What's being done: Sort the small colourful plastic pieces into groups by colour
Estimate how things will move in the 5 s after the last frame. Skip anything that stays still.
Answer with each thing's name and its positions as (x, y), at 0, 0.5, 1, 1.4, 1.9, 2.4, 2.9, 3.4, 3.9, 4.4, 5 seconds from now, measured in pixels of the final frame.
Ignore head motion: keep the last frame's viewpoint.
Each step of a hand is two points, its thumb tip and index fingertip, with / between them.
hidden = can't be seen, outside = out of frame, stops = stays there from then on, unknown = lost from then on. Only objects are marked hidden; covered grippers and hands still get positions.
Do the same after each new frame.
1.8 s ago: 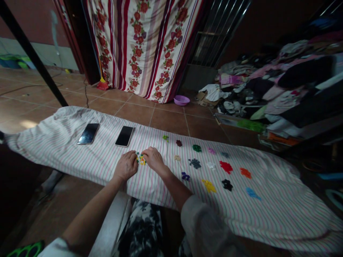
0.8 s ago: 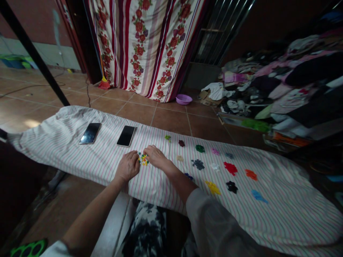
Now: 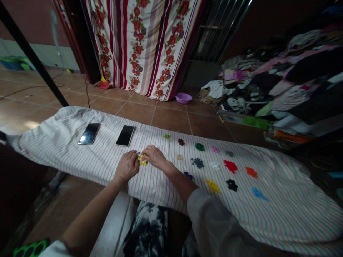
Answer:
light green plastic piece: hidden (145, 150) (159, 143) (168, 138) (166, 138) (167, 138) hidden hidden hidden hidden hidden
right hand: (142, 157)/(142, 156) (149, 152)/(146, 152) unknown

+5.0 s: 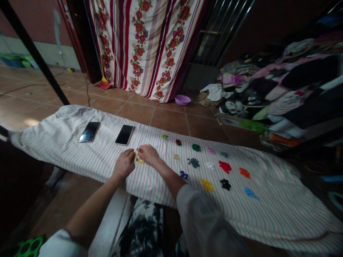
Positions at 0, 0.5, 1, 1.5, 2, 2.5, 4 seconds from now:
light green plastic piece: (138, 150) (153, 143) (166, 140) (165, 140) (165, 139) (164, 139) hidden
right hand: (139, 153)/(138, 153) (155, 147)/(152, 144) (167, 143)/(165, 139) (166, 144)/(163, 140) (166, 144)/(162, 139) (167, 145)/(163, 140) (139, 155)/(137, 155)

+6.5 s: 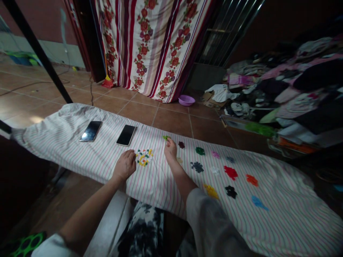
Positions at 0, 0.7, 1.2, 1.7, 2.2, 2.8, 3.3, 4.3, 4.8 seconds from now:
dark green plastic piece: hidden hidden (149, 156) (152, 155) (153, 163) (157, 180) (167, 181) (205, 163) (207, 153)

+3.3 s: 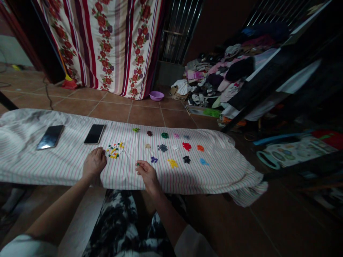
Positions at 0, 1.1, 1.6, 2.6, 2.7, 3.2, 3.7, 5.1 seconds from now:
dark green plastic piece: (137, 164) (167, 143) (171, 136) (169, 135) hidden hidden hidden hidden
right hand: (137, 167)/(136, 164) (167, 143)/(168, 142) (170, 138)/(170, 135) (170, 137)/(168, 133) (168, 139)/(165, 135) (158, 162)/(154, 155) (157, 162)/(152, 154) (149, 161)/(143, 157)

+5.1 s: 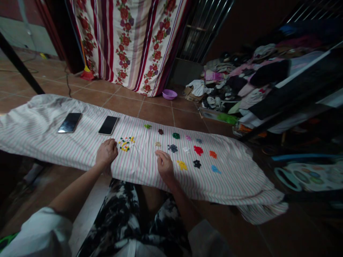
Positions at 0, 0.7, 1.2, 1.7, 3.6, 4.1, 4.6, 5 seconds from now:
dark green plastic piece: hidden hidden hidden (128, 141) (181, 136) (180, 136) hidden hidden
right hand: (159, 159)/(153, 154) (134, 147)/(131, 142) (131, 144)/(130, 141) (129, 143)/(129, 142) (180, 138)/(179, 133) (180, 139)/(181, 131) unknown

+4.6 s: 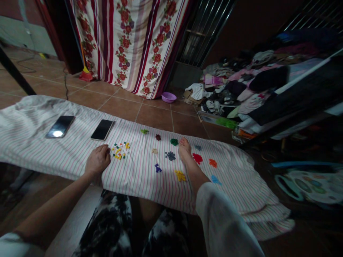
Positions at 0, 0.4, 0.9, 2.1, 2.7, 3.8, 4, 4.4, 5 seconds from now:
orange plastic piece: hidden hidden hidden (122, 144) (142, 150) (207, 165) (217, 168) stops

